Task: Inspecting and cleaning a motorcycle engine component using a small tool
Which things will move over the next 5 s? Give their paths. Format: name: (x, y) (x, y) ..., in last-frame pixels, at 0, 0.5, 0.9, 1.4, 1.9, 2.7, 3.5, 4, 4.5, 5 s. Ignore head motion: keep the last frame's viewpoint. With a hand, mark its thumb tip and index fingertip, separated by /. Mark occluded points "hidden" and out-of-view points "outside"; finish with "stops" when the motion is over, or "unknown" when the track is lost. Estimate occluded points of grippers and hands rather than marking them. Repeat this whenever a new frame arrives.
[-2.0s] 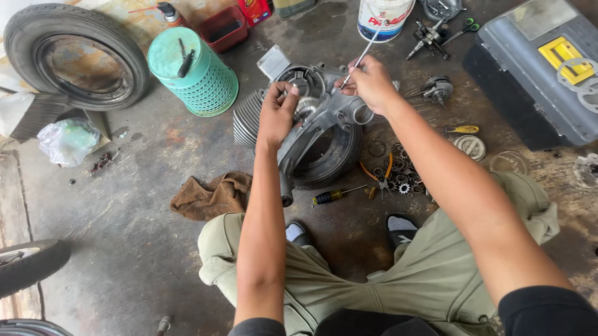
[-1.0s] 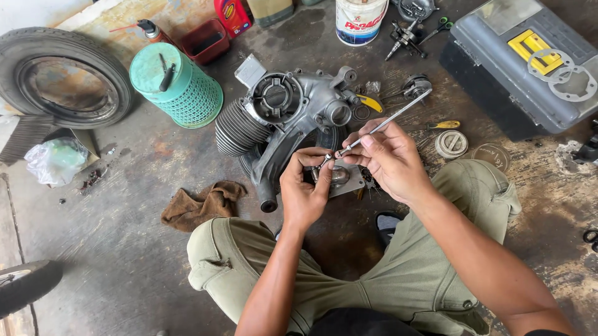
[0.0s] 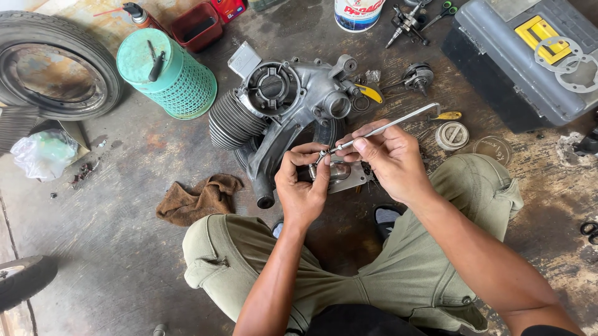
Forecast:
right hand: (360, 141)/(358, 136) (360, 143)/(357, 139) (359, 143)/(358, 138) (360, 145)/(360, 140) (364, 143)/(361, 135) (366, 137)/(365, 136) (368, 140)/(361, 139) (373, 136)/(364, 128) (382, 132)/(370, 132) (376, 134)/(371, 123)

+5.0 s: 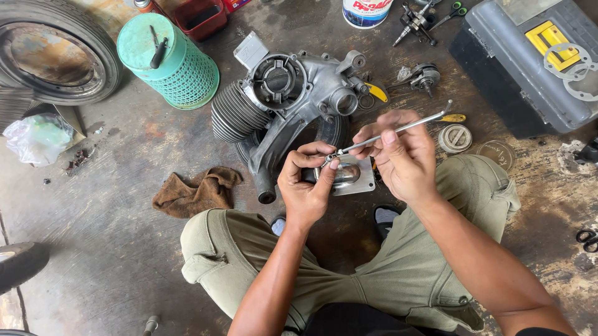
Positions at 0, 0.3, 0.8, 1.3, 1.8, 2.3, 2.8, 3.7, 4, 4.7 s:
L-shaped metal hex key: (400, 129) (394, 129) (401, 131) (400, 139) (401, 140) (398, 140) (398, 139) (376, 122) (418, 118) (590, 174)
metal intake manifold with square flange: (348, 175) (346, 173) (343, 173) (342, 173) (343, 172) (343, 173) (343, 174) (340, 172) (373, 167) (525, 184)
left hand: (335, 161)/(320, 164) (335, 161)/(321, 164) (337, 160)/(325, 165) (337, 159)/(326, 166) (337, 161)/(327, 166) (337, 161)/(327, 164) (338, 161)/(327, 164) (345, 154)/(344, 158) (385, 152)/(385, 150) (542, 189)/(578, 175)
right hand: (389, 132)/(385, 120) (387, 130)/(381, 129) (380, 135)/(378, 125) (374, 143)/(376, 141) (367, 145)/(367, 145) (368, 145)/(368, 143) (369, 144)/(367, 138) (353, 159)/(353, 151) (398, 161)/(406, 152) (571, 187)/(566, 163)

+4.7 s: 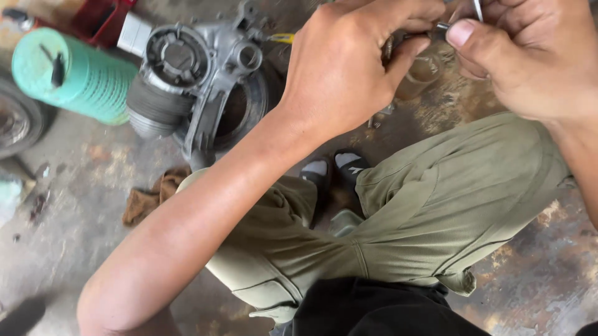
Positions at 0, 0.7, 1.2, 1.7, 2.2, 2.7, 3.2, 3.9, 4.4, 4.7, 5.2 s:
L-shaped metal hex key: (477, 9) outside outside outside (549, 7) (577, 21) outside outside outside outside outside
metal intake manifold with square flange: (394, 47) (496, 5) outside (482, 2) (480, 21) (477, 14) outside (469, 5) outside outside outside
small metal bolt: (441, 27) outside outside outside (518, 24) (546, 31) outside outside outside stops
left hand: (415, 45)/(435, 10) outside (488, 4)/outside (487, 12)/(497, 1) (477, 37)/(487, 27) (477, 26)/(490, 18) outside outside outside outside outside
right hand: (464, 33)/(451, 8) outside (538, 10)/(538, 9) (509, 39)/(512, 30) (495, 60)/(497, 51) (521, 62)/(523, 58) (535, 14)/(538, 4) outside (528, 3)/outside outside outside

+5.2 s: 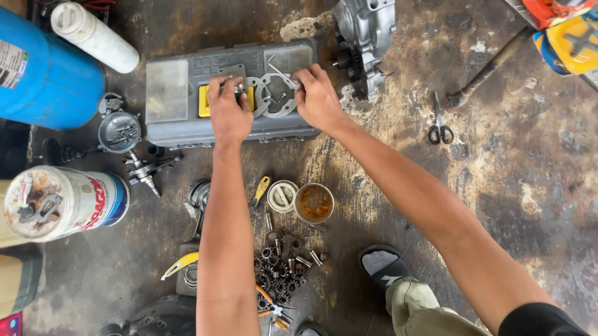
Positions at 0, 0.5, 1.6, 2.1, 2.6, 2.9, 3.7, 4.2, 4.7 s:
L-shaped metal hex key: (281, 74) (275, 90) stops
metal intake manifold with square flange: (237, 84) (225, 98) stops
left hand: (244, 95)/(242, 80) (259, 138)/(255, 121) (330, 295)/(320, 266) (325, 287)/(310, 263) (296, 258)/(296, 237) (321, 239)/(328, 224) (346, 238)/(344, 220) (405, 114)/(401, 99) outside
right hand: (299, 87)/(292, 78) (332, 141)/(324, 132) (349, 231)/(339, 222) (332, 247)/(315, 235) (344, 262)/(338, 234) (393, 246)/(399, 252) (415, 248)/(405, 228) (461, 37)/(484, 5) outside

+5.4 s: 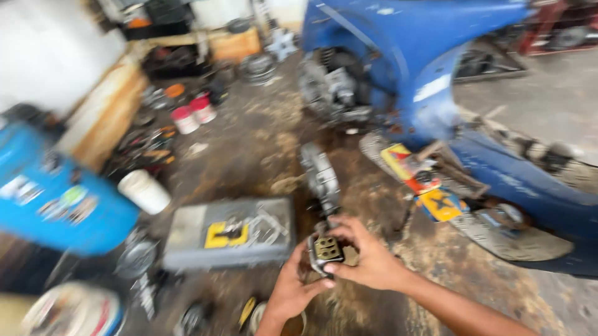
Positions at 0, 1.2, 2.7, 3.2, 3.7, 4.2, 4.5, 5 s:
square metal reed valve block: (326, 252) outside outside outside outside outside outside outside
left hand: (332, 285)/(318, 239) outside outside outside outside outside outside outside
right hand: (332, 269)/(331, 220) outside outside outside outside outside outside outside

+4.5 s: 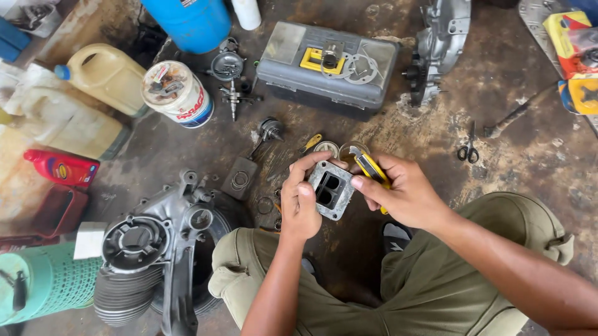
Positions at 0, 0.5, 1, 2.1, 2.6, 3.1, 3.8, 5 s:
square metal reed valve block: (330, 189) (329, 195) (318, 195) (318, 194) (321, 194) (321, 193) (321, 191) (321, 187)
yellow utility knife: (371, 171) (371, 170) (364, 175) (352, 183) (356, 183) (357, 182) (358, 182) (353, 190)
left hand: (298, 187)/(330, 156) (296, 227)/(340, 162) (269, 209)/(326, 168) (274, 187)/(323, 168) (279, 187)/(326, 170) (281, 185)/(329, 169) (281, 181)/(328, 166) (279, 181)/(327, 162)
right hand: (359, 183)/(356, 176) (359, 182)/(355, 179) (366, 183)/(360, 171) (356, 183)/(361, 182) (359, 185)/(364, 183) (358, 180)/(368, 185) (357, 184)/(369, 188) (352, 196)/(368, 199)

